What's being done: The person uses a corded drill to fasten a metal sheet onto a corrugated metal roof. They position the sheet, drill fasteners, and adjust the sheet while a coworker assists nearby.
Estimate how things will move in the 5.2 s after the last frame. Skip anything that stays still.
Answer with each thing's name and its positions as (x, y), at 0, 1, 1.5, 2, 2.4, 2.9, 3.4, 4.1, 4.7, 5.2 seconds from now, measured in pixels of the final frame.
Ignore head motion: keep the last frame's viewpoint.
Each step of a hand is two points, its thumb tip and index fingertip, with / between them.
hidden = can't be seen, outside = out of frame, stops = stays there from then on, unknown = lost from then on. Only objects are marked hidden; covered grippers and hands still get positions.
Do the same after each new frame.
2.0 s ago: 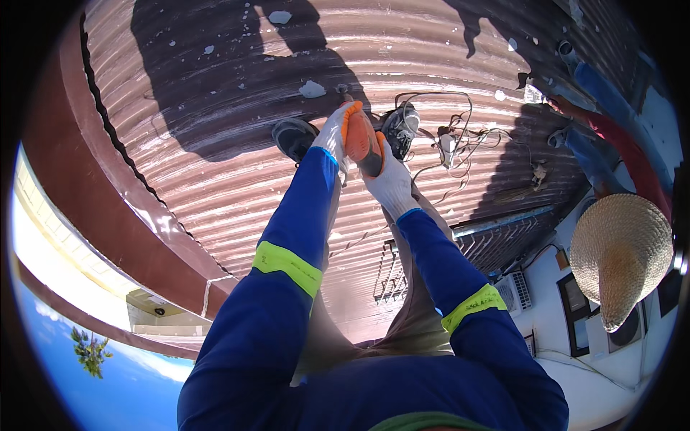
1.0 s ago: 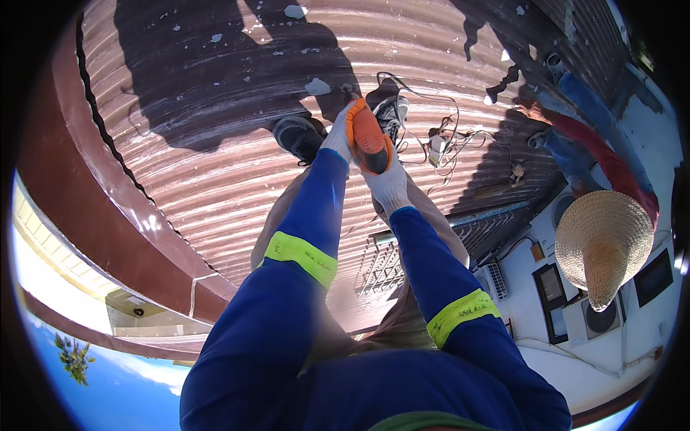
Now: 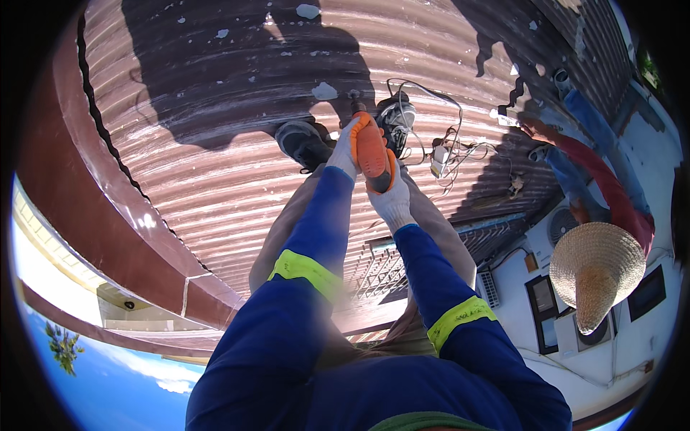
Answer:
orange corded drill: (371, 149) (379, 148) (382, 153) (381, 153) (379, 153) (382, 166) (390, 177) (422, 165) (404, 168) (399, 162)
left hand: (363, 114)/(373, 124) (369, 111)/(381, 124) (371, 114)/(380, 127) (373, 114)/(379, 125) (371, 115)/(379, 127) (380, 130)/(369, 128) (422, 199)/(381, 166) (445, 187)/(417, 163) (430, 177)/(398, 151) (425, 171)/(392, 144)
right hand: (366, 180)/(388, 150) (369, 180)/(387, 158) (370, 184)/(389, 164) (366, 183)/(384, 169) (365, 186)/(381, 170) (364, 200)/(373, 194) (373, 218)/(378, 202) (383, 234)/(385, 220) (368, 224)/(369, 213) (366, 227)/(371, 209)

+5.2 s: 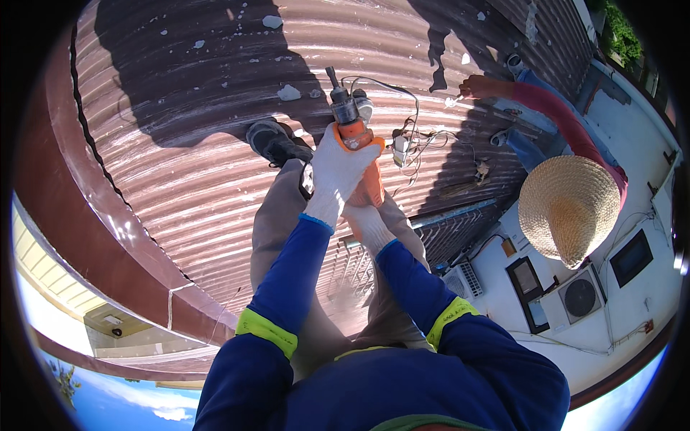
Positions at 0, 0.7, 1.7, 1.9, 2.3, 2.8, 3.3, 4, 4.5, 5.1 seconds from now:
orange corded drill: (358, 145) (360, 145) (308, 148) (297, 153) (295, 155) (304, 159) (338, 142) (337, 145) (330, 144) (333, 141)
left hand: (378, 145)/(349, 127) (380, 143)/(352, 127) (259, 113)/(309, 101) (241, 124)/(294, 95) (240, 127)/(291, 97) (268, 125)/(314, 116) (325, 105)/(336, 117) (327, 108)/(335, 116) (322, 109)/(329, 117) (330, 107)/(332, 117)
right hand: (335, 210)/(338, 195) (342, 201)/(340, 194) (344, 213)/(361, 159) (342, 221)/(356, 164) (338, 225)/(346, 170) (329, 226)/(337, 180) (327, 175)/(343, 149) (321, 176)/(330, 166) (322, 175)/(338, 154) (327, 172)/(350, 143)

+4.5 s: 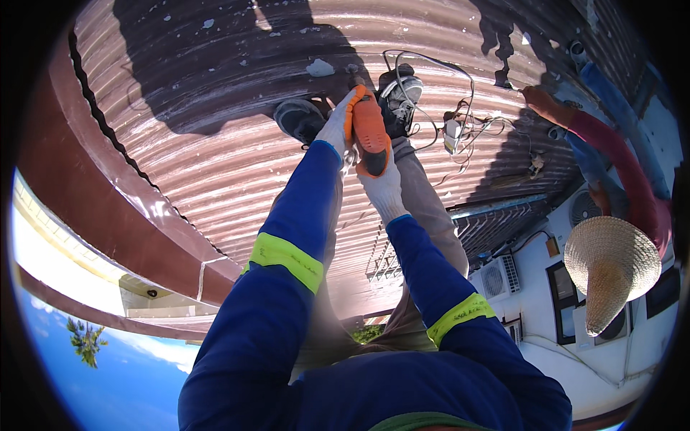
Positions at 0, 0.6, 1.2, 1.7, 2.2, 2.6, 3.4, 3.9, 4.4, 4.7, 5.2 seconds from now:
orange corded drill: (369, 127) (373, 124) (376, 120) (382, 121) (384, 132) (358, 137) (363, 203) (348, 221) (345, 221) (342, 222) (348, 204)
left hand: (360, 88)/(369, 96) (369, 85)/(373, 96) (371, 80)/(374, 92) (380, 87)/(379, 96) (379, 93)/(382, 106) (345, 95)/(347, 105) (346, 165)/(342, 152) (333, 199)/(319, 181) unknown
right hand: (359, 163)/(379, 140) (365, 160)/(392, 128) (367, 158)/(392, 126) (362, 156)/(374, 149) (364, 167)/(376, 157) (357, 205)/(361, 171) (407, 194)/(411, 176) (353, 83)/(365, 60) (365, 53)/(367, 42) (390, 45)/(400, 34) (395, 256)/(384, 213)

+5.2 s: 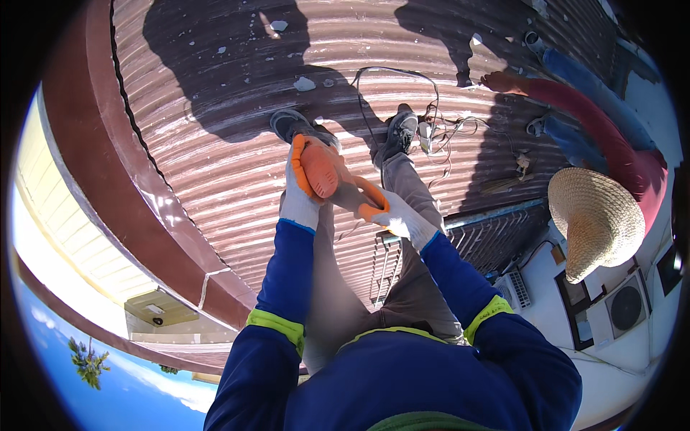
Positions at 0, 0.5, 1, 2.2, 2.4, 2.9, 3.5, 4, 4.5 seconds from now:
orange corded drill: (322, 172) (393, 248) (486, 239) (488, 240) (488, 247) (465, 259) (449, 257) (508, 296) (530, 238)
left hand: (294, 147)/(312, 140) (360, 208)/(390, 211) (225, 240)/(234, 243) (284, 292)/(280, 278) (296, 296)/(290, 285) (249, 268)/(251, 262) (231, 274)/(232, 260) (224, 257)/(231, 246) (511, 204)/(512, 194)
right hand: (358, 203)/(352, 180) (419, 310)/(430, 260) (479, 271)/(492, 243) (479, 265)/(483, 254) (478, 267)/(483, 261) (460, 279)/(464, 269) (444, 275)/(452, 264) (496, 319)/(512, 300) (534, 283)/(553, 260)

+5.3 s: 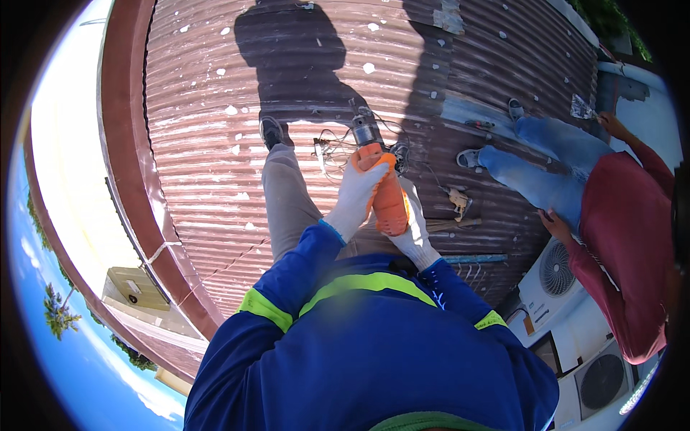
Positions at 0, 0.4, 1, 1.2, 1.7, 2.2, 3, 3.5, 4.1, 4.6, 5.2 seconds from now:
orange corded drill: (383, 189) (370, 169) (439, 193) (482, 212) (399, 165) (382, 138) (379, 139) (380, 140) (380, 138) (373, 139) (373, 141)
left hand: (385, 165)/(373, 150) (372, 141)/(363, 130) (438, 154)/(440, 161) (483, 165)/(481, 173) (385, 128)/(400, 140) (373, 118)/(380, 124) (374, 121)/(381, 126) (374, 125)/(383, 129) (377, 118)/(382, 125) (376, 120)/(377, 127) (376, 124)/(377, 130)
right hand: (397, 205)/(391, 191) (374, 197)/(382, 177) (429, 245)/(456, 205) (469, 261)/(495, 226) (400, 202)/(419, 162) (391, 155)/(398, 136) (384, 154)/(392, 139) (384, 154)/(392, 138) (375, 151)/(386, 137) (366, 153)/(381, 143) (365, 155)/(379, 143)

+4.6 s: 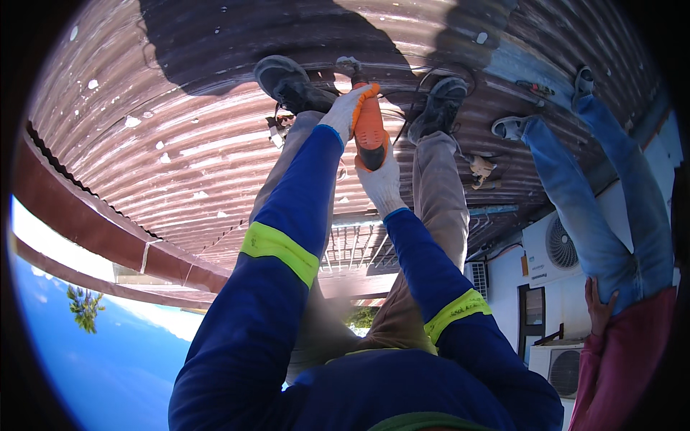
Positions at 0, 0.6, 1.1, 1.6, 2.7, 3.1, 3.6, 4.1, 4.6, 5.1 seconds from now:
orange corded drill: (368, 123) (368, 128) (369, 132) (373, 132) (372, 142) (361, 139) (286, 196) (262, 199) stops
left hand: (372, 84)/(374, 93) (372, 90)/(374, 99) (373, 87)/(375, 98) (382, 93)/(377, 106) (379, 101)/(374, 110) (366, 98)/(367, 108) (275, 157)/(286, 144) (239, 175)/(258, 155) (233, 170)/(250, 150) (245, 172)/(247, 147)
right hand: (357, 158)/(383, 130) (354, 165)/(380, 134) (354, 166)/(381, 133) (350, 166)/(363, 154) (350, 180)/(368, 163) (393, 162)/(407, 133) (355, 80)/(361, 79) (364, 73)/(366, 72) (363, 76)/(363, 72) (360, 71)/(359, 68)

